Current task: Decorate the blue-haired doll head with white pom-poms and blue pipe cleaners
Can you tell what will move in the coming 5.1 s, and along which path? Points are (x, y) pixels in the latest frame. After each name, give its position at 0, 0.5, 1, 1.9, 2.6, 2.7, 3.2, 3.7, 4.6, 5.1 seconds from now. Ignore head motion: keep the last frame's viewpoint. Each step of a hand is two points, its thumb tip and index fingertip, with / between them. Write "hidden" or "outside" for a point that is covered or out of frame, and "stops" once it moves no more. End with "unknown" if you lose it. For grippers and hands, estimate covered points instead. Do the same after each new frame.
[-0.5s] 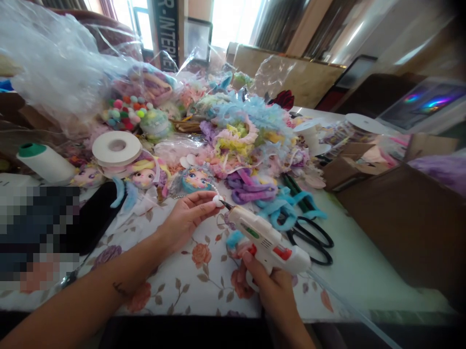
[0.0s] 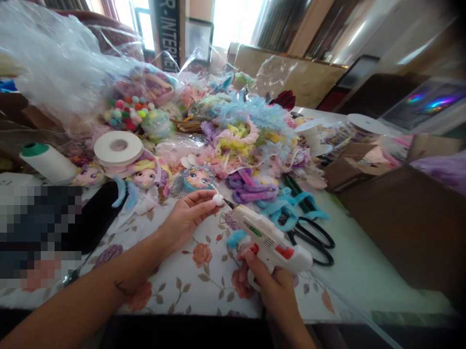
small white pom-pom with bead strand: (218, 200) (219, 201) (218, 200) (218, 199) (220, 202) (219, 201) (219, 199) (216, 196) (215, 198) (211, 193)
white hot glue gun: (270, 244) (271, 244) (268, 248) (270, 244) (270, 246) (270, 246) (270, 247) (273, 244) (376, 222) (373, 224)
left hand: (217, 200)/(216, 194) (217, 202)/(216, 195) (218, 200)/(216, 195) (216, 201)/(217, 194) (217, 202)/(219, 195) (217, 201)/(218, 195) (215, 200)/(217, 194) (213, 199)/(214, 191) (213, 199)/(213, 191) (210, 193)/(209, 188)
right hand: (245, 247)/(243, 261) (245, 249)/(243, 261) (243, 248)/(241, 265) (245, 247)/(244, 263) (245, 248)/(244, 262) (244, 248)/(244, 262) (246, 250)/(244, 262) (245, 247)/(237, 246) (353, 228)/(356, 234) (245, 243)/(241, 251)

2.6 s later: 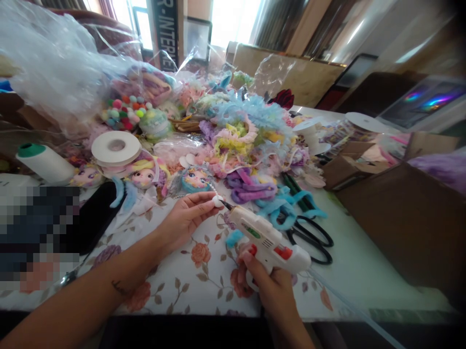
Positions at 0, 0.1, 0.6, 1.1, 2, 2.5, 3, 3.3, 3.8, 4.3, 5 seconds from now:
small white pom-pom with bead strand: (218, 202) (217, 201) (217, 199) (215, 196) (213, 197) (210, 192) (210, 194) (216, 200) (221, 208) (222, 212) (221, 213)
white hot glue gun: (268, 245) (268, 245) (268, 246) (269, 243) (373, 220) stops
long blue pipe cleaner: (272, 207) (272, 207) (272, 207) (272, 207) (272, 207) (269, 208) (284, 202) (281, 204) (280, 203) (279, 205) (277, 205)
left hand: (215, 201)/(217, 195) (215, 201)/(217, 194) (214, 199)/(215, 193) (212, 198)/(212, 190) (211, 198)/(212, 191) (208, 193)/(207, 188) (209, 192)/(208, 189) (216, 198)/(214, 196) (223, 209)/(219, 203) (225, 215)/(219, 208) (225, 216)/(221, 209)
right hand: (243, 247)/(243, 261) (243, 247)/(242, 261) (244, 249)/(242, 261) (243, 246)/(236, 245) (351, 226)/(355, 232) (244, 242)/(240, 250) (239, 210)/(238, 216) (246, 205)/(243, 209) (238, 210)/(239, 214) (234, 211)/(236, 217) (231, 213)/(232, 215)

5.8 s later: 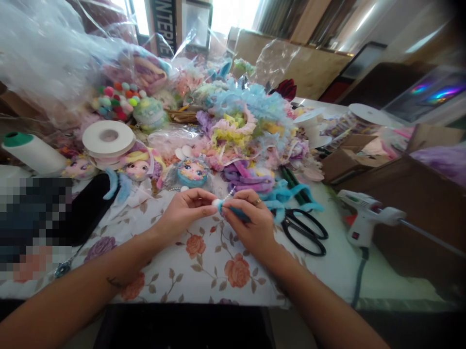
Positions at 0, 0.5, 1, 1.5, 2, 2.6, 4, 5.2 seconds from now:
left hand: (219, 208)/(217, 200) (216, 203)/(216, 195) (219, 207)/(218, 198) (219, 209)/(218, 202) (211, 215)/(221, 210) (214, 217)/(222, 208) (217, 214)/(224, 207) (220, 213)/(218, 208)
right hand: (225, 207)/(223, 207) (224, 208)/(227, 207) (222, 213)/(224, 214) (226, 211)/(231, 216) (224, 214)/(222, 214) (223, 212)/(222, 214) (221, 213)/(220, 211) (218, 216)/(226, 213)

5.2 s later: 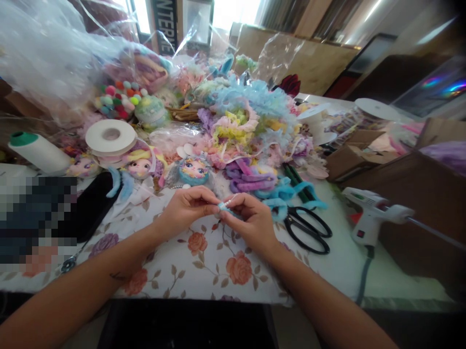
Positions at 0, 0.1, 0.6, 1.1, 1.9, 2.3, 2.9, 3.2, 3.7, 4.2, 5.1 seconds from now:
small white pom-pom with bead strand: (221, 207) (221, 207) (221, 206) (217, 206) (217, 202) (217, 203) (214, 205) (216, 204) (218, 199) (214, 197) (218, 199)
left hand: (222, 210)/(220, 205) (221, 211)/(218, 206) (221, 211)/(220, 203) (225, 213)/(221, 203) (213, 197)/(215, 191) (220, 211)/(222, 201) (219, 208)/(218, 200) (217, 207)/(218, 204) (210, 203)/(220, 199) (210, 203)/(214, 195) (210, 206)/(216, 197)
right hand: (219, 214)/(228, 210) (219, 214)/(227, 211) (222, 212)/(226, 211) (222, 213)/(218, 205) (221, 209)/(224, 205) (218, 206)/(226, 206) (218, 209)/(221, 206) (220, 207)/(221, 208) (221, 204)/(216, 204) (221, 205)/(214, 197) (225, 202)/(227, 207)

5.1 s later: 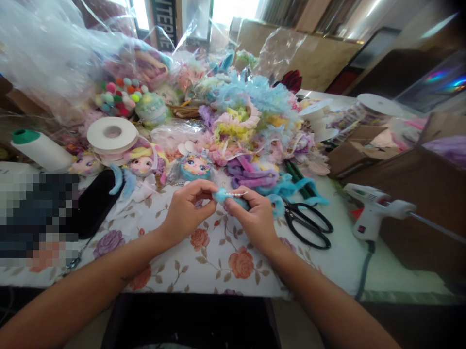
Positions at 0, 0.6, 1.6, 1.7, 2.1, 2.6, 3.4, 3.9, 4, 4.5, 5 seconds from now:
small white pom-pom with bead strand: (220, 196) (224, 201) (220, 196) (220, 196) (210, 187) (213, 183) (217, 195) (216, 185) stops
white hot glue gun: (375, 207) (375, 207) (375, 207) (375, 207) (375, 207) (375, 207) (379, 207) (416, 213) (378, 209) (260, 225) (256, 226)
long blue pipe cleaner: (272, 195) (276, 196) (275, 195) (275, 195) (264, 197) (249, 200) (252, 199) (248, 199) (245, 199) (254, 193) (254, 195)
left hand: (212, 202)/(218, 194) (221, 205)/(226, 197) (224, 205)/(221, 193) (223, 205)/(222, 195) (207, 190)/(209, 187) (217, 184)/(208, 183) (219, 207)/(209, 188) (207, 179)/(210, 180) (206, 177)/(210, 179) (207, 176)/(206, 175) (210, 180)/(209, 179)
right hand: (227, 199)/(229, 203) (230, 201)/(231, 202) (226, 195)/(230, 203) (225, 195)/(229, 203) (216, 211)/(211, 199) (209, 238)/(195, 228) (357, 226)/(378, 229) (360, 212)/(358, 218) (328, 215)/(327, 212) (233, 239)/(231, 234) (234, 232)/(234, 240)

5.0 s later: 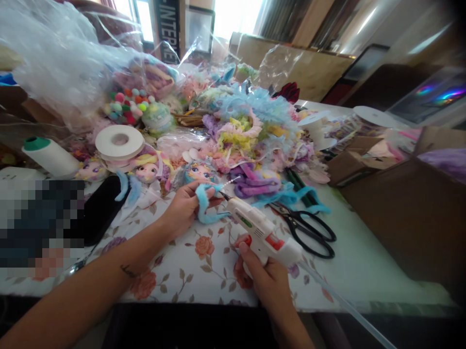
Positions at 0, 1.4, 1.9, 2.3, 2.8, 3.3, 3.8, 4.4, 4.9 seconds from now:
right hand: (240, 241)/(238, 248) (239, 241)/(238, 251) (238, 241)/(238, 252) (239, 240)/(240, 254) (240, 240)/(240, 256) (240, 240)/(241, 259) (242, 238)/(241, 261) (241, 241)/(241, 252) (241, 242)/(241, 251)

